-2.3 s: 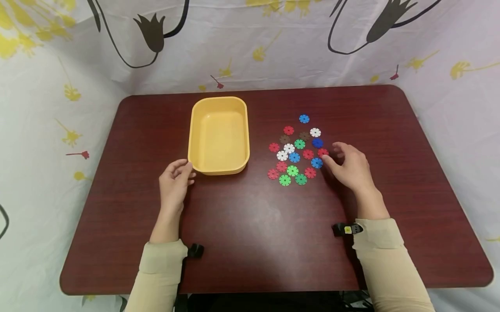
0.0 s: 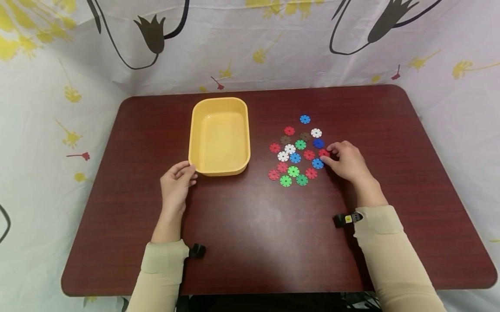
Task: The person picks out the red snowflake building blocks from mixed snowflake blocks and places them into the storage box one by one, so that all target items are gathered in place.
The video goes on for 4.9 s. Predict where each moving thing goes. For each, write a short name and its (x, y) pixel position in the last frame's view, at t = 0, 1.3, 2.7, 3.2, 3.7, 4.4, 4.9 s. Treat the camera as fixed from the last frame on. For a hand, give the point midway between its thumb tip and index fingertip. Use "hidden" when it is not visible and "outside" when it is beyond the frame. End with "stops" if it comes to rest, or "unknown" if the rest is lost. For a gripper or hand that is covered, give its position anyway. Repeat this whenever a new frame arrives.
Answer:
red snowflake block: (324, 153) (328, 151) (304, 133) (292, 129) (283, 126) (269, 122) (260, 121)
right hand: (330, 156) (332, 152) (307, 133) (294, 130) (285, 126) (271, 123) (262, 122)

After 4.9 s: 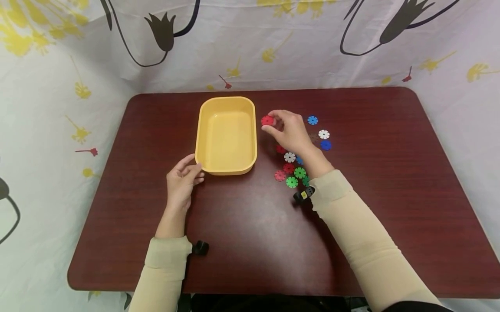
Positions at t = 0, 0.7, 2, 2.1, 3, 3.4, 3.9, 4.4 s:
red snowflake block: (268, 121) (251, 118) (228, 116) (227, 117) (220, 116) (222, 124) (218, 131) (220, 122)
right hand: (269, 122) (252, 119) (229, 117) (228, 117) (221, 117) (224, 126) (220, 133) (221, 125)

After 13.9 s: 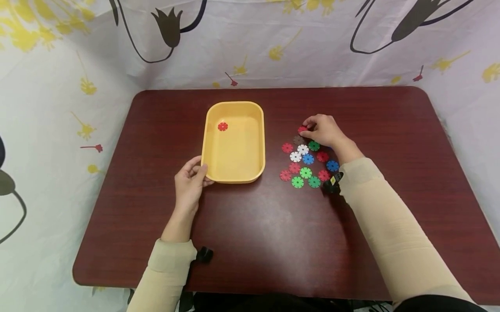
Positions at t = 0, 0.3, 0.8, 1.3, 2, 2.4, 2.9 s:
red snowflake block: (302, 130) (303, 130) (306, 126) (305, 127) (305, 120) (301, 116) (294, 114)
right hand: (307, 130) (308, 131) (308, 126) (307, 127) (307, 120) (303, 116) (296, 114)

